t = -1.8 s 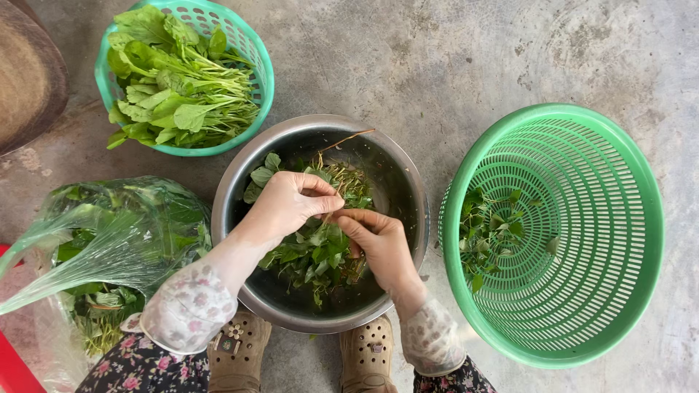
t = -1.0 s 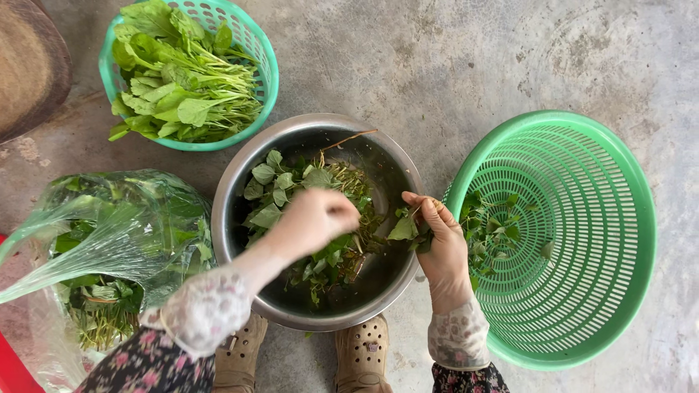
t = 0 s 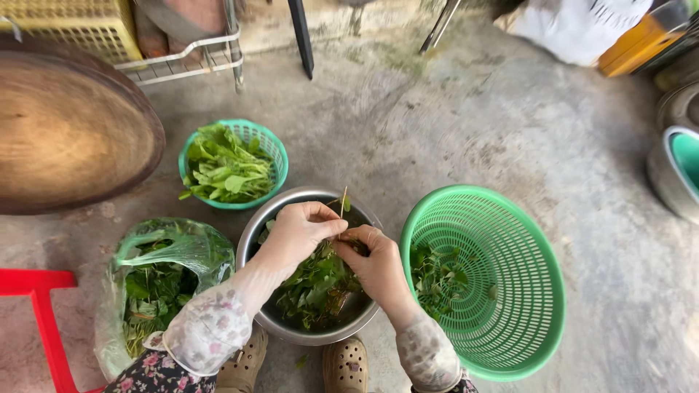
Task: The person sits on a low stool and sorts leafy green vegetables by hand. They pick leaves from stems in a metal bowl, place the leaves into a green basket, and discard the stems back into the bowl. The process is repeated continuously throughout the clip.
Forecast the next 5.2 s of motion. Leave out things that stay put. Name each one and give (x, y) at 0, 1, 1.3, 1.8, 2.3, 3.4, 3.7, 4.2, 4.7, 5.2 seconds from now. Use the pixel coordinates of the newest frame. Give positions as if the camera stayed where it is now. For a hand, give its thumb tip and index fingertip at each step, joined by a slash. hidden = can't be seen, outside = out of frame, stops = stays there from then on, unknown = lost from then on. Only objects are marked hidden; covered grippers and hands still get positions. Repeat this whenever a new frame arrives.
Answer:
leafy green sprig: (336, 231) (349, 258) hidden hidden hidden hidden hidden hidden hidden hidden
leafy green sprig: hidden hidden hidden hidden (309, 252) (316, 282) (326, 277) (318, 276) (321, 273) hidden
left hand: (345, 223)/(343, 223) (355, 253)/(352, 247) (347, 290)/(347, 288) (311, 259)/(307, 280) (313, 246)/(306, 242) (326, 273)/(325, 270) (331, 272)/(329, 268) (317, 264)/(320, 264) (311, 256)/(310, 252) (332, 285)/(330, 279)
right hand: (336, 246)/(339, 235) (357, 282)/(353, 272) (440, 245)/(439, 242) (454, 263)/(459, 259) (434, 251)/(432, 249) (346, 250)/(343, 247) (331, 267)/(332, 258) (323, 272)/(324, 267) (334, 269)/(333, 265) (370, 237)/(370, 236)

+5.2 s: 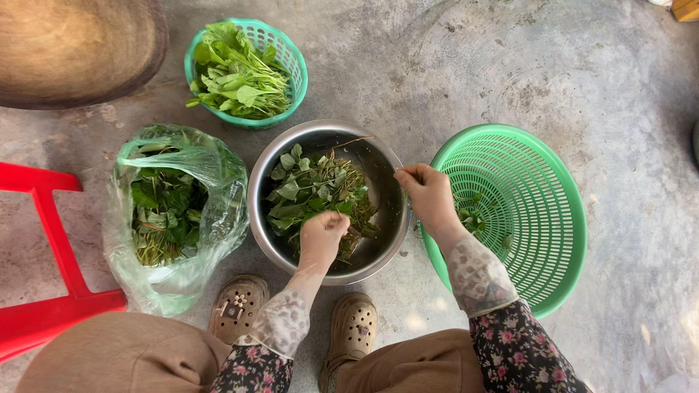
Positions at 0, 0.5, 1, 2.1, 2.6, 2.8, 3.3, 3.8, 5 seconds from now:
leafy green sprig: hidden hidden (346, 198) (355, 212) (348, 209) (342, 206) (338, 197) (352, 196) hidden
left hand: (346, 224)/(344, 218) (300, 191)/(299, 193) (330, 205)/(326, 202) (348, 195)/(346, 190) (350, 199)/(350, 187) (338, 185)/(335, 181) (335, 176)/(333, 175) (344, 178)/(344, 177) (306, 181)/(306, 180)
right hand: (396, 176)/(395, 175) (398, 181)/(397, 186) (386, 167)/(387, 167) (369, 197)/(362, 192) (367, 191)/(368, 183) (366, 200)/(364, 197) (352, 207)/(350, 202) (364, 204)/(363, 197) (448, 215)/(453, 211)

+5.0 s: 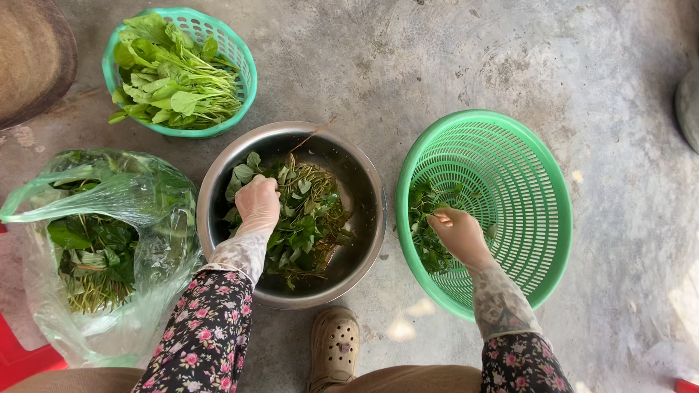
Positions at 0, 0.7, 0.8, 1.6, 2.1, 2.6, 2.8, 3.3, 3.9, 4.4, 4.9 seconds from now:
leafy green sprig: hidden (335, 234) (318, 251) (329, 259) (315, 237) (318, 229) (323, 228) (307, 229) (335, 228) (318, 248) hidden
left hand: (275, 188)/(275, 187) (338, 238)/(330, 233) (329, 243)/(323, 240) (334, 242)/(336, 241) (312, 219)/(313, 220) (314, 222)/(310, 219) (321, 229)/(319, 226) (293, 210)/(299, 205) (329, 230)/(336, 228) (322, 246)/(324, 246) (299, 210)/(300, 201)
right hand: (431, 219)/(437, 212) (373, 201)/(373, 193) (399, 201)/(401, 192) (357, 218)/(358, 214) (317, 258)/(324, 250) (326, 241)/(330, 236) (351, 224)/(345, 216) (326, 242)/(323, 234) (363, 216)/(361, 217) (450, 211)/(458, 210) (439, 223)/(447, 215)

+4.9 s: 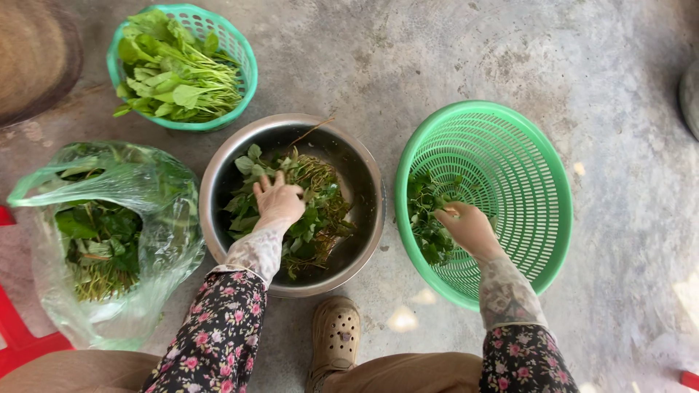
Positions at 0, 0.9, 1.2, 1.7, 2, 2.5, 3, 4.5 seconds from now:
small bunch of leafy stems: hidden (324, 214) (317, 223) (318, 228) (313, 240) (321, 232) (297, 226) (290, 221)
left hand: (299, 204)/(300, 195) (326, 220)/(314, 207) (302, 226)/(306, 215) (310, 226)/(317, 228) (316, 235)/(321, 240) (318, 225)/(323, 223) (275, 209)/(272, 203) (281, 199)/(274, 198)
right hand: (438, 214)/(446, 207) (324, 199)/(322, 189) (351, 212)/(340, 200) (335, 223)/(329, 213) (372, 189)/(367, 185) (326, 225)/(327, 218) (354, 206)/(351, 201) (375, 186)/(370, 182)

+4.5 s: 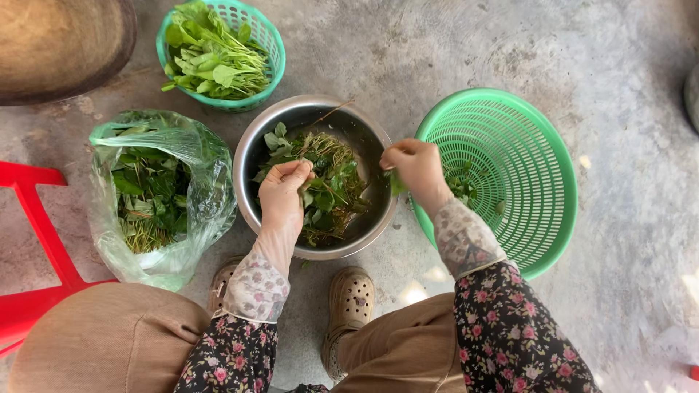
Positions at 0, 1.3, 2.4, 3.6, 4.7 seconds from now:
small bunch of leafy stems: (312, 186) (350, 198) hidden hidden hidden
bunch of long leafy stems: hidden hidden (315, 197) (318, 201) (321, 178)
left hand: (305, 166)/(299, 165) (337, 195)/(339, 196) (313, 189)/(310, 187) (336, 184)/(332, 173) (325, 143)/(321, 142)
right hand: (387, 154)/(382, 153) (374, 169)/(371, 168) (382, 156)/(380, 159) (382, 156)/(382, 150) (443, 186)/(470, 170)

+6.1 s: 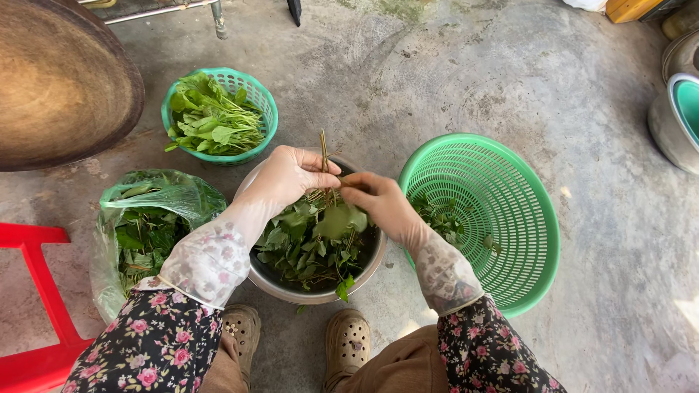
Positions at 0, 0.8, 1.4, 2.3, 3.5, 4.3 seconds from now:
bunch of long leafy stems: (328, 196) (325, 192) (321, 189) (349, 182) (333, 183) (331, 184)
left hand: (336, 182)/(337, 174) (330, 174)/(328, 171) (318, 156)/(316, 158) (273, 134)/(276, 133) (333, 179)/(334, 175) (330, 172)/(331, 172)
right hand: (347, 192)/(343, 186) (348, 198)/(342, 200) (356, 180)/(349, 183) (352, 181)/(349, 183) (336, 194)/(338, 187) (352, 185)/(354, 186)

